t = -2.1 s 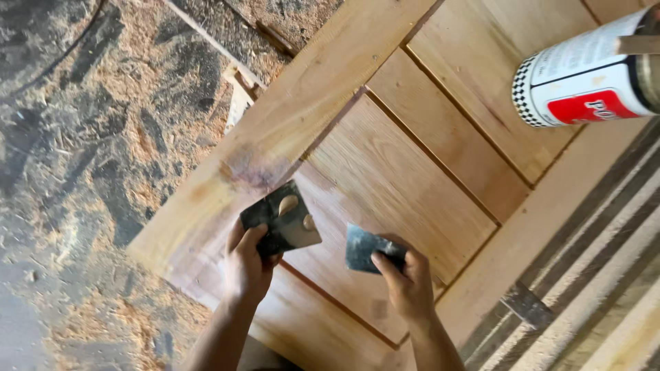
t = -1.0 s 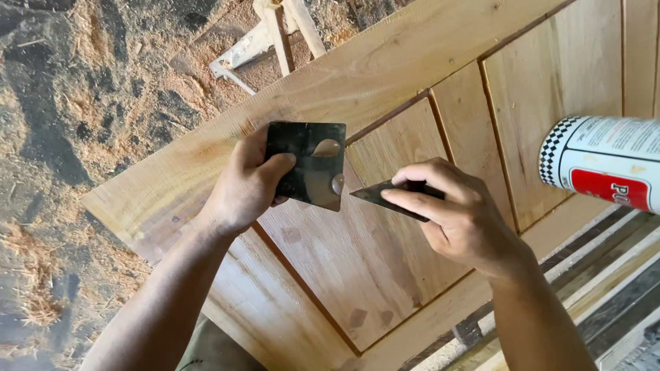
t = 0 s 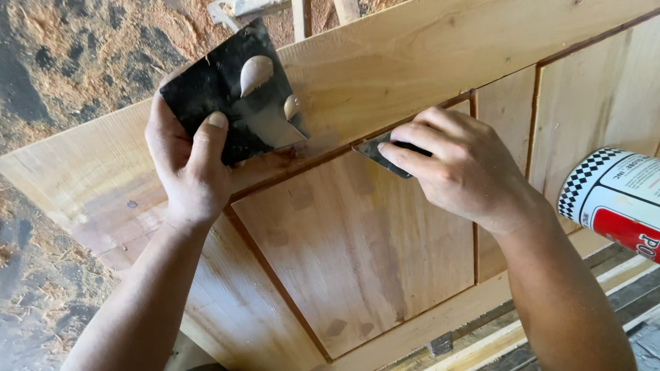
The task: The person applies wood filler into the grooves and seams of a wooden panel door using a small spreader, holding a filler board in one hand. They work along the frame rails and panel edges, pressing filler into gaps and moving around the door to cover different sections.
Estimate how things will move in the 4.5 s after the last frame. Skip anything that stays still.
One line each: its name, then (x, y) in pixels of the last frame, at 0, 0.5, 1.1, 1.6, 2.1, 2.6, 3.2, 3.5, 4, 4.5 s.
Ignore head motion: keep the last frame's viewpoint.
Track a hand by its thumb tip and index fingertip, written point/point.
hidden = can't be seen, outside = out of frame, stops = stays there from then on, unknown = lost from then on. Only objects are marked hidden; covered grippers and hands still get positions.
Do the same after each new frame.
square dark metal filler board: (233, 95) (235, 96) (220, 100) (219, 110) (235, 129) (305, 145) (286, 146) (263, 147) (263, 150) (265, 162)
small dark metal spreader: (390, 153) (391, 150) (379, 156) (374, 151) (383, 131) (406, 198) (397, 221) (396, 160) (391, 155) (375, 159)
left hand: (215, 117)/(207, 84) (216, 114)/(209, 84) (197, 123)/(192, 96) (197, 134)/(193, 107) (211, 153)/(205, 122) (281, 157)/(284, 138) (270, 151)/(273, 127) (246, 158)/(247, 138) (243, 165)/(242, 143) (245, 177)/(245, 153)
right hand: (403, 150)/(385, 150) (381, 153)/(374, 151) (388, 155)/(376, 156) (403, 132)/(377, 153) (400, 127)/(379, 138) (424, 208)/(415, 190) (416, 208)/(394, 212) (404, 160)/(390, 158) (383, 169)/(376, 157) (396, 151)/(372, 157)

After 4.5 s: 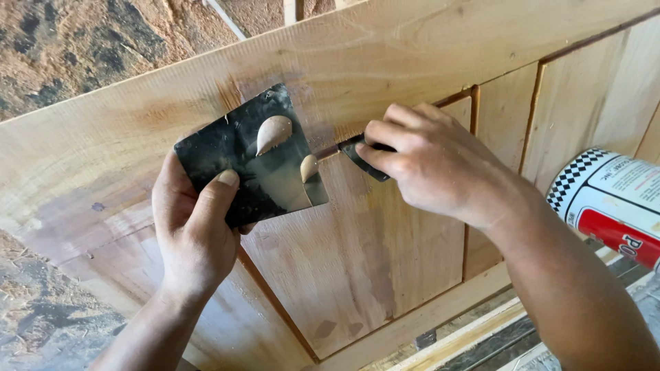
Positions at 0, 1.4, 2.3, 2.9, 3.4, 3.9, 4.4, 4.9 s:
square dark metal filler board: (251, 158) (291, 177) (162, 207) outside outside outside outside outside
small dark metal spreader: (369, 156) (380, 249) (275, 336) (64, 281) (193, 19) (222, 19) outside outside
left hand: (228, 174)/(227, 147) (265, 187)/(268, 164) (114, 201)/(143, 172) unknown
right hand: (392, 147)/(366, 153) (395, 263)/(384, 243) (277, 337)/(282, 326) (57, 286)/(105, 250) (207, 33)/(239, 28) (235, 30)/(243, 52) outside outside

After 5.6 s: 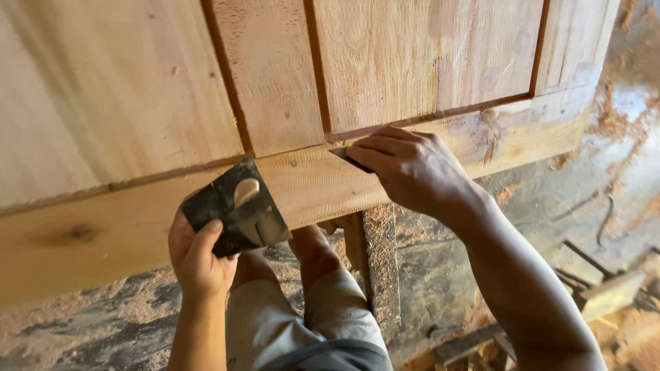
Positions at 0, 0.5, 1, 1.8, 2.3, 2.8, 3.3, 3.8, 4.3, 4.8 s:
square dark metal filler board: (235, 209) (246, 227) (248, 231) (252, 224) (247, 225) (250, 227) (230, 233) (223, 237) (226, 238) (234, 226)
small dark metal spreader: (356, 158) (363, 176) (357, 172) (379, 168) (351, 169) (331, 197) (312, 178) (288, 183) (312, 184) (329, 152)
left hand: (217, 224)/(213, 193) (224, 237)/(231, 209) (224, 243)/(233, 212) (229, 235)/(236, 203) (224, 237)/(232, 206) (225, 237)/(229, 206) (208, 247)/(213, 211) (201, 254)/(203, 222) (205, 250)/(207, 216) (211, 243)/(213, 209)
right hand: (374, 156)/(354, 151) (360, 181)/(351, 174) (351, 183)/(348, 167) (384, 167)/(370, 162) (349, 172)/(339, 160) (330, 190)/(321, 178) (309, 191)/(294, 171) (291, 189)/(275, 172) (313, 181)/(296, 168) (342, 160)/(320, 146)

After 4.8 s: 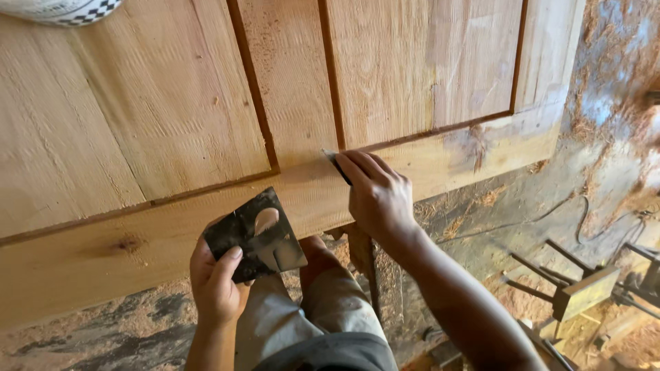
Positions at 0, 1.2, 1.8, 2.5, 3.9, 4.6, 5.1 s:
square dark metal filler board: (255, 235) (277, 193) (241, 166) (223, 182) (254, 140) (271, 158) (209, 173)
small dark metal spreader: (338, 166) (350, 213) (321, 228) (292, 76) (342, 118) (321, 155) (297, 55)
left hand: (235, 250)/(235, 220) (259, 205)/(262, 187) (229, 179)/(226, 161) (210, 196)/(203, 181) (242, 154)/(242, 136) (244, 152)/(248, 136) (197, 185)/(194, 172)
right hand: (350, 173)/(331, 161) (354, 219)/(352, 194) (336, 207)/(307, 215) (298, 59)/(281, 62) (347, 119)/(329, 106) (317, 147)/(296, 167) (316, 71)/(285, 74)

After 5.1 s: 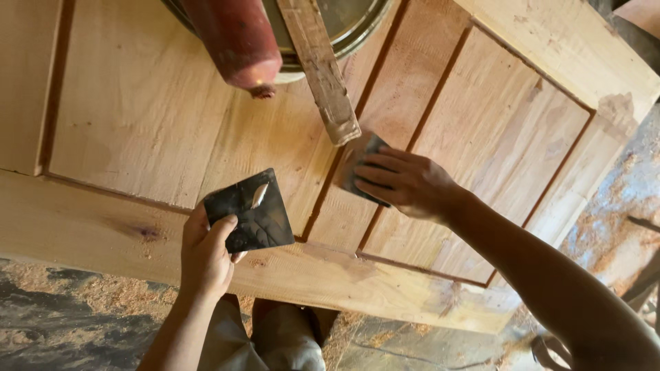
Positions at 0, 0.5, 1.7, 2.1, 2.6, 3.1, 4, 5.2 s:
square dark metal filler board: (249, 211) (258, 214) (267, 221) (278, 225) (274, 229) (268, 235) (275, 221) (379, 230)
small dark metal spreader: (367, 170) (377, 170) (376, 188) (343, 218) (338, 192) (372, 141) (335, 167) (393, 245)
left hand: (233, 216)/(237, 204) (243, 217)/(246, 205) (253, 224)/(257, 209) (261, 230)/(267, 214) (258, 234)/(263, 217) (252, 239)/(258, 226) (262, 221)/(268, 208) (345, 224)/(354, 199)
right hand: (373, 186)/(352, 178) (383, 184)/(364, 178) (378, 188)/(352, 179) (355, 219)/(338, 208) (350, 192)/(327, 182) (378, 157)/(361, 150) (355, 177)/(326, 163) (385, 232)/(384, 215)

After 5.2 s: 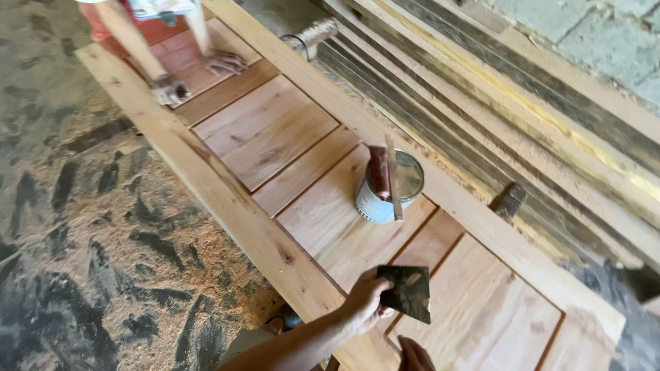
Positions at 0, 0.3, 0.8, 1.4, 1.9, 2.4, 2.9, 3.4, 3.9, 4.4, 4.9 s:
square dark metal filler board: (404, 292) (372, 286) (337, 278) (340, 292) (342, 304) (331, 297) (323, 300) (300, 281) (295, 320) (261, 295) (248, 302)
small dark metal spreader: (410, 327) (420, 337) (420, 297) (436, 296) (394, 321) (399, 297) (371, 355) (390, 333) (319, 330) (318, 340) (315, 336)
left hand: (390, 280)/(396, 273) (359, 284)/(366, 278) (326, 279)/(330, 271) (330, 290)/(335, 283) (334, 303)/(339, 296) (321, 296)/(326, 288) (314, 300)/(318, 291) (289, 280)/(293, 272) (288, 311)/(296, 308) (251, 293)/(255, 288) (241, 296)/(245, 294)
right hand: (408, 327)/(409, 318) (423, 346)/(426, 334) (419, 298)/(415, 288) (440, 298)/(431, 295) (394, 328)/(394, 316) (404, 299)/(397, 296) (385, 351)/(372, 344) (389, 339)/(377, 328) (339, 339)/(318, 326) (320, 337)/(321, 328) (310, 332)/(309, 325)

